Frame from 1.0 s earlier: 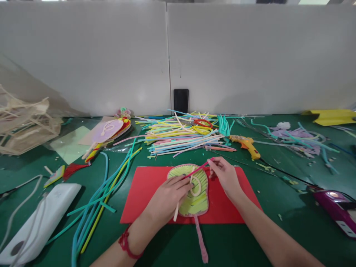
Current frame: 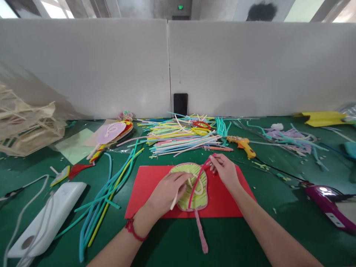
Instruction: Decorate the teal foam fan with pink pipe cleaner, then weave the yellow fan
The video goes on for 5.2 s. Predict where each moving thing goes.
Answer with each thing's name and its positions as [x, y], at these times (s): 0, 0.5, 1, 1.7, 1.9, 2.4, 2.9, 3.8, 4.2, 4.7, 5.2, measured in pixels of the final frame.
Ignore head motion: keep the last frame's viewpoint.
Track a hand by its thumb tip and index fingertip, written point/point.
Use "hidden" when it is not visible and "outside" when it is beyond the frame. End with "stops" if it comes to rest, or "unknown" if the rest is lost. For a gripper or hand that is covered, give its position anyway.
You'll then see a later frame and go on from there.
yellow and teal fan with pink handle: [194, 191] [194, 191] [194, 191] [194, 191] [194, 191] [194, 191] [195, 191] [154, 185] [190, 188] stops
hot pink pipe cleaner: [197, 178] [198, 175] [194, 170] [194, 174] [194, 174] [192, 174] [194, 175] [258, 186] [253, 181] [192, 173] [192, 157]
curled cream pipe cleaner: [190, 180] [190, 181] [166, 189] [144, 150] [149, 153] [154, 155] [165, 171] [171, 154] [166, 158] [158, 155] [142, 153]
left hand: [185, 185]/[193, 178] [186, 186]/[194, 180] [178, 175]/[183, 177] [146, 167]/[156, 157] [157, 160]/[160, 159] [176, 175]/[172, 173] [178, 172]/[175, 172] [170, 161]/[169, 167] [173, 167]/[175, 164] [172, 170]/[177, 166] [161, 164]/[166, 155]
right hand: [210, 157]/[212, 159] [206, 161]/[208, 163] [214, 156]/[214, 160] [208, 160]/[209, 163] [208, 161]/[209, 163] [207, 161]/[208, 164] [211, 158]/[212, 161] [230, 152]/[228, 156] [229, 153]/[227, 157] [209, 160]/[211, 162] [216, 155]/[217, 153]

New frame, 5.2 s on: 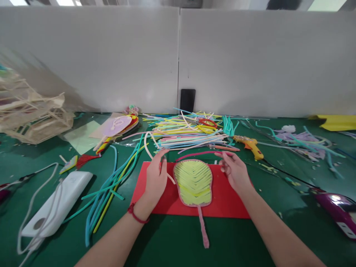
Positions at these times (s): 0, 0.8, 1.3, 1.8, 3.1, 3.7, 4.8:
hot pink pipe cleaner: [199, 154] [192, 152] [194, 138] [189, 138] stops
curled cream pipe cleaner: [147, 147] [197, 163] hidden hidden hidden hidden hidden
yellow pipe cleaner: hidden hidden hidden hidden hidden [175, 116] [209, 164]
left hand: [166, 160]/[170, 151] [180, 178]/[191, 185] [169, 166]/[178, 164] [170, 168]/[180, 165] [172, 168]/[180, 166] [171, 169]/[180, 166] [175, 164]/[179, 155]
right hand: [222, 154]/[223, 152] [204, 159]/[198, 156] [204, 130]/[204, 133] [200, 111]/[203, 108] unknown

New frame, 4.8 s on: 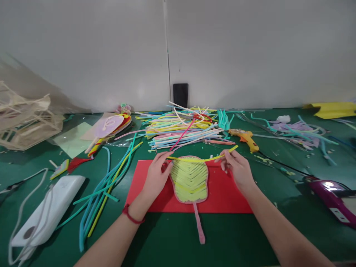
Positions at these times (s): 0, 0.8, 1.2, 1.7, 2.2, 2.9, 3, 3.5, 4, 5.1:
yellow pipe cleaner: [203, 160] [205, 162] [204, 155] [201, 151] [192, 157] [184, 167] [183, 164] [180, 159] [181, 71] hidden
left hand: [170, 162]/[173, 153] [165, 160]/[166, 160] [162, 161]/[165, 162] [179, 173]/[182, 173] [196, 193]/[195, 193] [191, 182]/[193, 180] [191, 182]/[192, 181] [186, 179]/[191, 174] [174, 172]/[183, 167] [172, 168]/[178, 162]
right hand: [223, 151]/[222, 157] [225, 150]/[222, 155] [225, 149]/[220, 150] [223, 158]/[215, 162] [209, 164]/[208, 171] [198, 186]/[195, 187] [197, 183]/[195, 183] [200, 179]/[194, 180] [195, 112]/[195, 107] [187, 139]/[186, 140]

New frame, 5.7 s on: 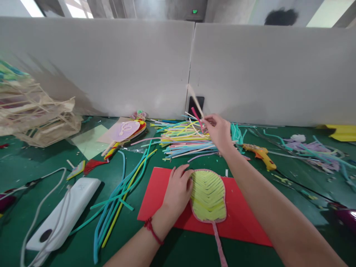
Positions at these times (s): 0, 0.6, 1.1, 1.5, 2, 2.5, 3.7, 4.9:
cream pipe cleaner: [199, 108] [174, 117] [211, 184] [215, 178] [218, 198] [212, 207] [212, 153] hidden
left hand: [188, 179]/[194, 173] [189, 177]/[194, 168] [204, 187]/[211, 190] [200, 184]/[206, 184] [197, 179]/[197, 187] [196, 183]/[203, 179] [172, 158]/[171, 152] [176, 162]/[179, 161]
right hand: [203, 120]/[202, 122] [203, 125]/[197, 125] [224, 182]/[214, 179] [238, 166]/[234, 165] [232, 176]/[229, 168] [219, 187]/[213, 163] [234, 150]/[230, 152] [207, 130]/[206, 125]

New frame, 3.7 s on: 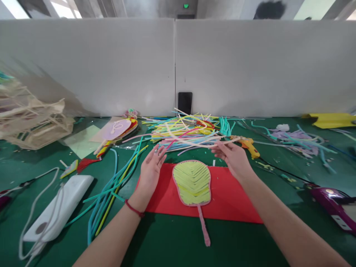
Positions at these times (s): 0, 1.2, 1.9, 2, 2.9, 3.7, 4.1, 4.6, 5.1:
long yellow pipe cleaner: hidden hidden [248, 142] [255, 149] [223, 168] [224, 163] [208, 173] [208, 175] [208, 177]
left hand: [159, 152]/[159, 147] [164, 156]/[167, 155] [175, 164]/[177, 158] [179, 168]/[181, 159] [180, 171]/[181, 172] [183, 166]/[183, 172] [186, 172]/[188, 174] [184, 172]/[187, 170] [184, 174]/[189, 172]
right hand: [216, 141]/[214, 143] [196, 125]/[195, 120] [218, 138]/[209, 145] [222, 148]/[215, 154] [209, 170]/[209, 171] [212, 169]/[212, 170] [208, 174]/[206, 175] [205, 178]/[203, 177] [204, 180]/[202, 183]

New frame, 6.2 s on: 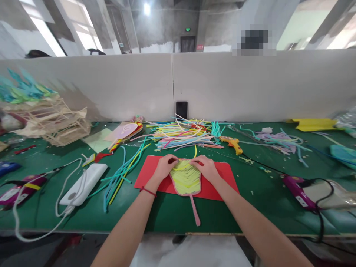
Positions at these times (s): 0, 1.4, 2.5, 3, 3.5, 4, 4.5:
long yellow pipe cleaner: [194, 157] [196, 154] [194, 152] [196, 150] [198, 152] [199, 154] [200, 155]
left hand: [177, 161]/[178, 161] [175, 162]/[176, 161] [175, 153]/[177, 154] stops
right hand: [192, 161]/[191, 163] [194, 163]/[191, 162] [192, 160]/[189, 153] [190, 126]/[188, 126] unknown

